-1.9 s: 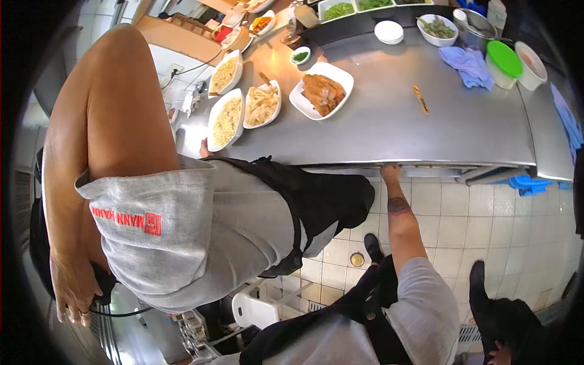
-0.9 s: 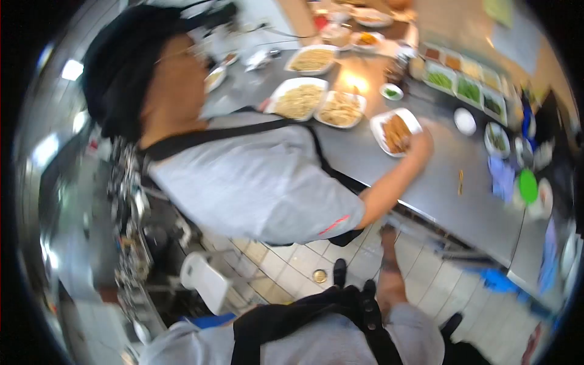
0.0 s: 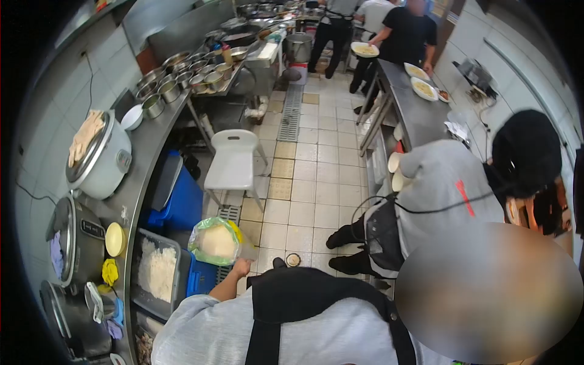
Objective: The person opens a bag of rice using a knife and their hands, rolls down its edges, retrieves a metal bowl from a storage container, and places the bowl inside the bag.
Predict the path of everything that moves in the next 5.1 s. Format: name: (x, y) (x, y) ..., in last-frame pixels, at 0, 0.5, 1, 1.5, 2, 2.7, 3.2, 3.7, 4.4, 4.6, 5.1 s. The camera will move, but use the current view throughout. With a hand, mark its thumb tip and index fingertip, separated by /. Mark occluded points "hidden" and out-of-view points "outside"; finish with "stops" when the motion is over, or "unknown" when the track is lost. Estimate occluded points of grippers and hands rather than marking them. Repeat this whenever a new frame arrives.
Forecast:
blue plastic lid: (172, 178) (172, 178) (172, 178) (172, 178) (172, 178) (160, 213) (172, 212) (173, 205) (193, 203) (216, 214) (224, 215)
rectangular metal tray: (164, 181) (164, 181) (164, 181) (164, 181) (164, 181) (168, 184) (167, 200) (166, 198) (167, 182) (164, 184) (169, 188)
left hand: (251, 263)/(251, 263) (213, 265)/(214, 268) (245, 262)/(249, 262) (246, 283)/(249, 284) (179, 223)/(182, 223) (165, 218)/(167, 223) (187, 211)/(191, 214) (188, 194)/(186, 198) (228, 195)/(226, 212) (260, 194)/(261, 210) (272, 192)/(271, 204)
right hand: (340, 272)/(340, 274) (309, 229)/(309, 229) (275, 168)/(278, 168) (213, 189)/(214, 188) (184, 153)/(190, 153) (166, 154)/(169, 156) (158, 163)/(160, 165) (159, 160)/(161, 162) (160, 149)/(160, 148) (160, 152)/(158, 150) (161, 172)/(159, 172)

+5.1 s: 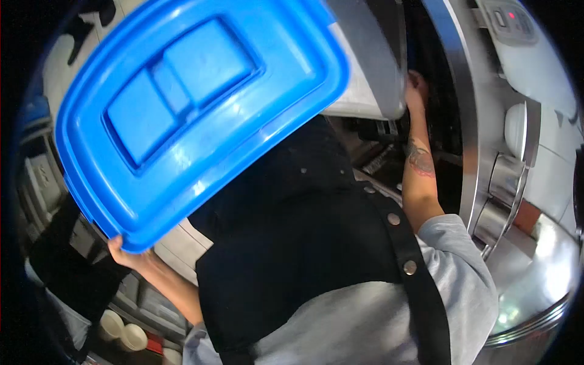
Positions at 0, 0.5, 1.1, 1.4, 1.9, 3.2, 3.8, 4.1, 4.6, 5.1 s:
blue plastic lid: (187, 96) (275, 101) (449, 101) (459, 109) (460, 113) hidden hidden hidden hidden hidden
rectangular metal tray: (370, 59) (365, 68) (357, 85) (358, 86) (361, 90) (368, 38) (365, 38) (353, 40) (355, 37) (360, 37)
left hand: (116, 237)/(113, 211) (156, 165)/(156, 134) (355, 87)/(361, 81) (338, 89)/(344, 86) (338, 95)/(344, 88) (298, 62)/(289, 63) (298, 62)/(288, 64) (274, 55)/(272, 60) (289, 53)/(289, 53) (282, 68)/(280, 67)
right hand: (408, 75)/(411, 74) (425, 109)/(403, 97) (456, 165)/(457, 156) (454, 163)/(463, 160) (465, 170)/(461, 158) (346, 58)/(345, 49) (360, 52)/(358, 53) (424, 107)/(430, 108) (390, 77)/(401, 67) (331, 54)/(334, 53)

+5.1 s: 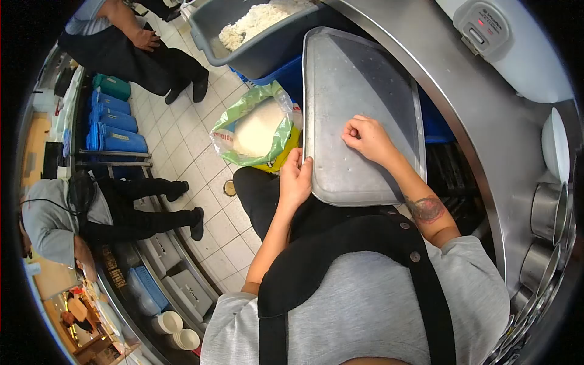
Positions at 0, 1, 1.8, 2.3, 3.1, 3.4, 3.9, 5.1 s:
rectangular metal tray: (362, 119) (344, 126) (407, 108) (391, 84) stops
blue plastic storage bin: (434, 123) (434, 123) (348, 93) (353, 101) stops
small metal bowl: hidden hidden (357, 123) (364, 130) (357, 111) (352, 95) (305, 82) (253, 128)
left hand: (309, 157)/(310, 156) (265, 144)/(268, 138) (371, 135)/(372, 135) (225, 147)/(227, 146) (223, 148)/(226, 148) (233, 151)/(227, 155) (238, 155)/(234, 153) (283, 157)/(267, 150)
right hand: (347, 137)/(351, 135) (420, 147)/(424, 143) (380, 99)/(381, 91) (356, 105)/(359, 105) (375, 100)/(369, 101) (368, 89)/(360, 90) (309, 88)/(315, 96) (348, 178)/(347, 168)

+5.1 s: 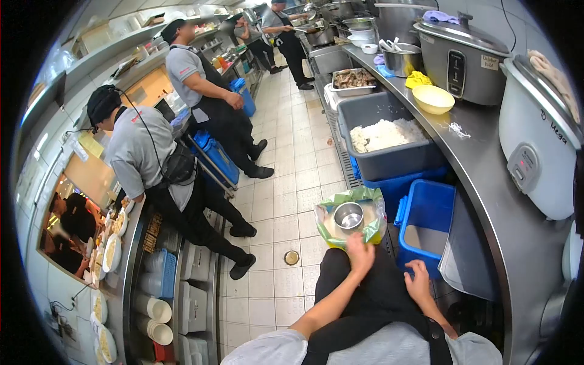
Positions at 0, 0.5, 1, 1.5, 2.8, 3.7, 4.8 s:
rectangular metal tray: (470, 242) (466, 249) (462, 255) (455, 254) (441, 234) stops
blue plastic storage bin: (426, 226) (423, 225) (407, 225) (407, 223) (397, 220) stops
green and yellow bag of rice: (351, 221) (351, 221) (351, 221) (351, 221) (351, 221) (311, 244) (297, 237)
left hand: (368, 243)/(360, 233) (402, 241)/(393, 232) (384, 240)/(376, 231) (383, 238)/(379, 230) (334, 211)/(333, 219) (280, 239)/(284, 245) (293, 236)/(279, 232)
right hand: (408, 274)/(410, 267) (473, 290)/(465, 283) (469, 295)/(461, 285) (487, 291)/(486, 290) (338, 251)/(338, 244) (309, 260)/(310, 262) (322, 262)/(317, 253)

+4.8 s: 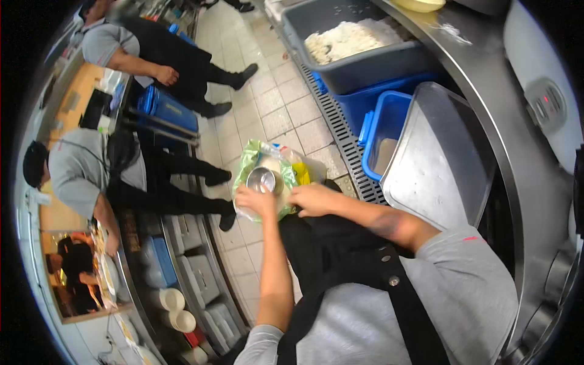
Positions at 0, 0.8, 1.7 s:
rectangular metal tray: (438, 160) (423, 164) (395, 166)
blue plastic storage bin: (385, 135) (360, 151) (326, 159)
left hand: (263, 184)/(245, 185) (352, 184)/(341, 176) (313, 187)/(302, 178)
right hand: (303, 212)/(295, 202) (472, 180)/(473, 177) (443, 169)/(455, 163)

